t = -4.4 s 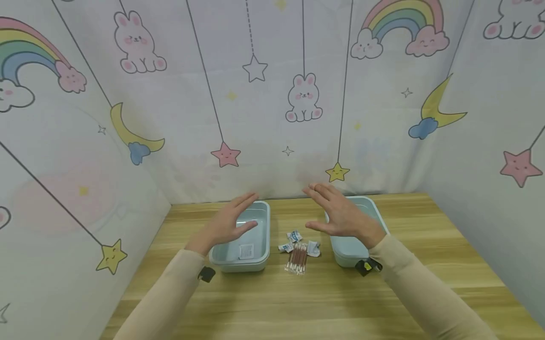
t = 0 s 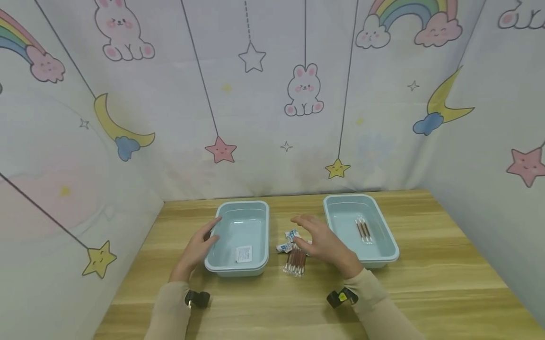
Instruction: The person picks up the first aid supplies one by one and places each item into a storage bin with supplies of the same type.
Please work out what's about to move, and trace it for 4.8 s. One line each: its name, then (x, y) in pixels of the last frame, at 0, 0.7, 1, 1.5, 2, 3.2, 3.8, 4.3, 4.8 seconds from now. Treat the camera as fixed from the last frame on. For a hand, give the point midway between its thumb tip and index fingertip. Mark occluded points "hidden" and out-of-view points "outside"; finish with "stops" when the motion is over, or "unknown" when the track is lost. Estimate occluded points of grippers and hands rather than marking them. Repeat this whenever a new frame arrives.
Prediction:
right hand: (288, 228) (280, 236) (279, 237) (277, 239) (275, 243) (275, 247) (277, 250) (276, 254) (276, 256)

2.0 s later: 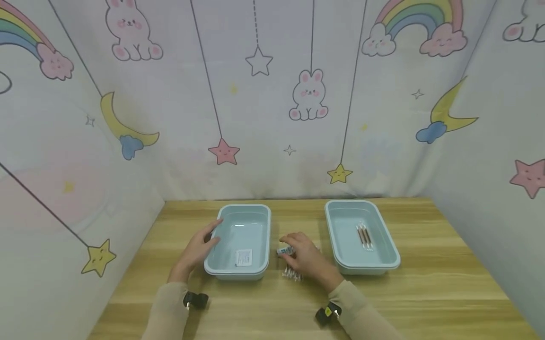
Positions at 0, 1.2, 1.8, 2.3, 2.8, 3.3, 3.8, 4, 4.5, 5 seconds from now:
small blue-and-white wipe packet: (284, 251) (285, 252) (284, 253) (282, 254) (282, 256) (281, 256) (281, 253) (280, 250) (284, 245) (287, 239)
right hand: (276, 246) (276, 251) (278, 253) (277, 257) (277, 259) (276, 259) (277, 254) (277, 252) (279, 246) (283, 239)

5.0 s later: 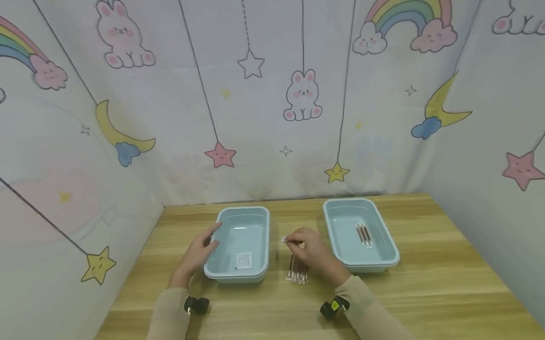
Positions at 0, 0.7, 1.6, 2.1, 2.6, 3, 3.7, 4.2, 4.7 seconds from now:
small blue-and-white wipe packet: (285, 240) (288, 234) (289, 232) (289, 230) (288, 230) (288, 226) (282, 226) (280, 223) (278, 223)
right hand: (282, 240) (285, 236) (286, 233) (286, 233) (286, 232) (286, 229) (281, 229) (278, 227) (275, 226)

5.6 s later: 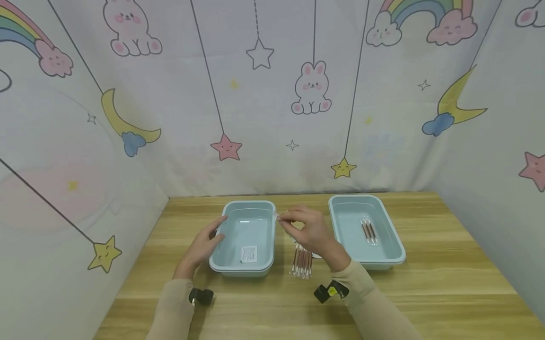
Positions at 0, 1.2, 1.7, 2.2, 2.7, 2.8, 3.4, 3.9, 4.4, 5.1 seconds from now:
small blue-and-white wipe packet: (278, 217) (270, 218) (266, 220) (261, 222) (258, 223) (257, 224) (256, 227) (256, 229) (256, 231) (259, 261)
right hand: (275, 220) (267, 221) (263, 223) (258, 225) (254, 227) (253, 227) (253, 230) stops

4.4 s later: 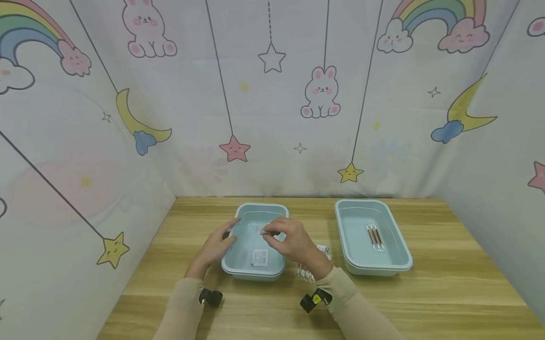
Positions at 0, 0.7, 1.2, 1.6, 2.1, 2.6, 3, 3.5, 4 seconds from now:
small blue-and-white wipe packet: (263, 231) (266, 261) stops
right hand: (259, 234) (260, 235) (268, 234) (277, 231) (287, 228) (295, 227) stops

